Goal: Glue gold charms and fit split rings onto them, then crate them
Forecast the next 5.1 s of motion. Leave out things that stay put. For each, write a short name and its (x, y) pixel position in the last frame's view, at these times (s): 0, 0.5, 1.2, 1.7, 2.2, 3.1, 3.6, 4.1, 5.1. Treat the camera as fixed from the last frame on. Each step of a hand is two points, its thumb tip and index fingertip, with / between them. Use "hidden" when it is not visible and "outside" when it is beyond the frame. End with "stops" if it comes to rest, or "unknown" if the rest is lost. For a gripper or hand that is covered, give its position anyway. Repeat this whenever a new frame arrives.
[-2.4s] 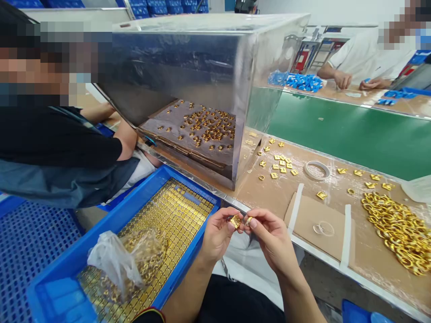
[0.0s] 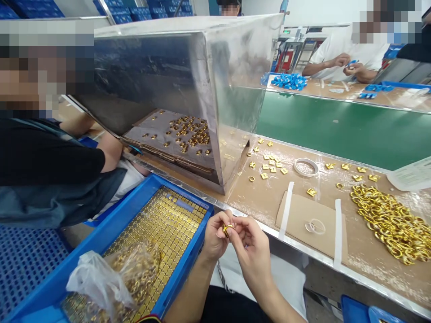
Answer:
gold square charm: (225, 229) (225, 229) (223, 252) (266, 231) (261, 221) (254, 214) (258, 214) (259, 214) (258, 226)
gold split ring: (229, 228) (229, 227) (228, 248) (274, 234) (268, 226) (259, 214) (262, 213) (264, 214) (263, 224)
left hand: (222, 235)/(228, 230) (220, 230)/(232, 234) (212, 251)/(232, 255) (261, 227)/(273, 236) (254, 214)/(269, 223) (253, 198)/(260, 218) (260, 197)/(265, 216) (261, 199)/(264, 217) (253, 216)/(260, 231)
right hand: (229, 227)/(228, 224) (227, 231)/(227, 227) (226, 267)/(226, 249) (274, 247)/(273, 230) unknown

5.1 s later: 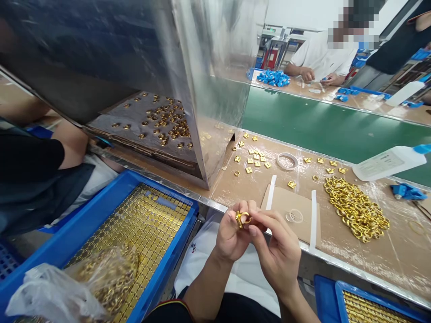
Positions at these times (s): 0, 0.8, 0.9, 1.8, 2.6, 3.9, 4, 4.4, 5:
gold square charm: (240, 220) (238, 217) (239, 215) (243, 220) (244, 226) (246, 237) (248, 240) (250, 239) (247, 225)
gold split ring: (245, 218) (243, 215) (244, 215) (248, 218) (249, 223) (252, 235) (255, 237) (257, 237) (252, 225)
left hand: (235, 210)/(243, 225) (237, 202)/(241, 221) (239, 199)/(242, 220) (242, 208)/(247, 222) (242, 214)/(244, 231) (246, 235)/(245, 239) (248, 243)/(246, 242) (251, 247)/(248, 243) (245, 224)/(247, 229)
right hand: (251, 224)/(247, 215) (250, 222)/(244, 222) (249, 221)/(244, 222) (254, 225)/(248, 216) (254, 229)/(251, 230) (257, 240)/(255, 236) (260, 241)/(256, 237) (262, 242)/(255, 243) (257, 232)/(251, 228)

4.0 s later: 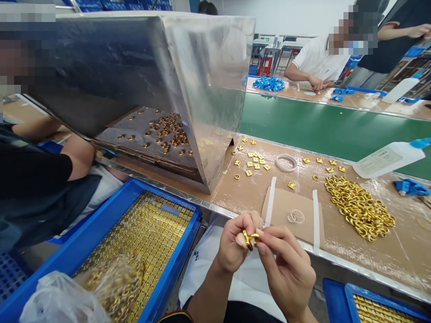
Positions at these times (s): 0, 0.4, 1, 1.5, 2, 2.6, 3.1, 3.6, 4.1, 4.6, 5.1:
gold square charm: (247, 240) (249, 239) (246, 226) (243, 214) (240, 212) (241, 213) (240, 212) (240, 212) (242, 213) (237, 214) (236, 217)
gold split ring: (254, 237) (256, 237) (251, 225) (248, 213) (245, 211) (246, 212) (245, 210) (245, 210) (247, 211) (242, 213) (240, 215)
left hand: (246, 241)/(246, 243) (249, 245)/(248, 244) (243, 224)/(247, 230) (242, 201)/(245, 220) (239, 196)/(247, 215) (241, 205)/(246, 214) (240, 199)/(244, 209) (238, 204)/(246, 209) (240, 205)/(248, 211) (235, 206)/(243, 215) (231, 209)/(240, 215)
right hand: (259, 241)/(254, 237) (261, 242)/(254, 242) (256, 232)/(249, 228) (257, 226)/(253, 212) (253, 230)/(251, 214) (253, 232)/(249, 220) (251, 232)/(248, 220) (252, 231)/(248, 221) (254, 233)/(250, 222) (251, 231)/(246, 223) (251, 235)/(244, 228)

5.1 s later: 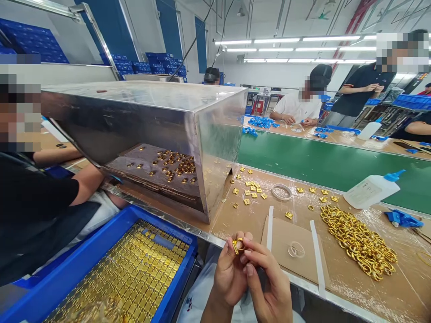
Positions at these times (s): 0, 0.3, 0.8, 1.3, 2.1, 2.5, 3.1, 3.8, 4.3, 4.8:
gold square charm: (236, 247) (237, 248) (239, 250) (235, 246) (233, 250) (229, 250) (237, 250) (238, 250) (232, 245) (231, 238)
left hand: (231, 238)/(240, 245) (232, 239)/(241, 249) (235, 240)/(242, 253) (232, 237)/(241, 245) (229, 240)/(240, 251) (223, 241)/(236, 254) (234, 244)/(239, 248) (235, 240)/(243, 255) (229, 229)/(239, 242) (230, 224)/(238, 240)
right hand: (250, 266)/(243, 258) (252, 268)/(245, 260) (250, 268)/(245, 260) (251, 267)/(249, 247) (248, 269)/(243, 254) (244, 271)/(240, 256) (249, 272)/(246, 260) (252, 271)/(248, 261) (246, 264)/(243, 249) (245, 260)/(243, 243)

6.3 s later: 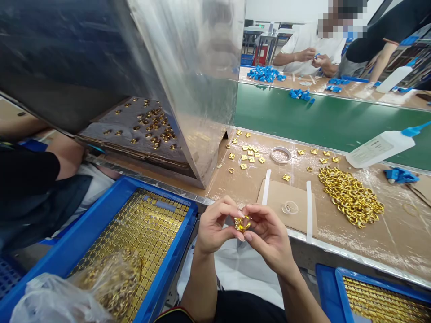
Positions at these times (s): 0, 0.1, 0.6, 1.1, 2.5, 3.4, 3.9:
gold split ring: (246, 223) (246, 223) (245, 221) (243, 225) (225, 248) (218, 249) (217, 247)
left hand: (246, 244)/(243, 219) (246, 243)/(244, 218) (244, 239)/(244, 216) (243, 238)/(243, 220) (205, 203)/(233, 210) (205, 207)/(246, 225) (202, 203)/(242, 227)
right hand: (244, 235)/(248, 212) (244, 235)/(247, 212) (243, 232)/(246, 212) (244, 233)/(243, 218) (224, 257)/(226, 259) (218, 252)/(221, 263) (216, 245)/(220, 260)

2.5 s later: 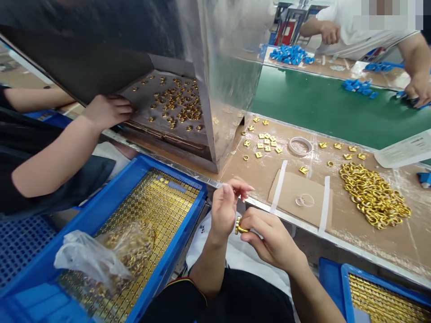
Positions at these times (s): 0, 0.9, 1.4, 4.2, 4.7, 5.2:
gold split ring: (242, 228) (234, 228) (233, 226) hidden hidden hidden
left hand: (226, 182)/(252, 193) (225, 186)/(264, 209) (222, 183)/(259, 211) (210, 175)/(260, 183) (216, 175)/(266, 190) (219, 174)/(262, 201)
right hand: (242, 235)/(241, 238) (235, 230)/(235, 241) (233, 224)/(235, 239) unknown

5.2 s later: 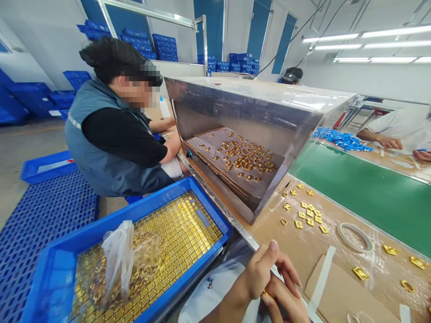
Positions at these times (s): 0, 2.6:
left hand: (268, 233)/(305, 289) (265, 231)/(295, 281)
right hand: (263, 298)/(256, 300) (259, 288)/(253, 292)

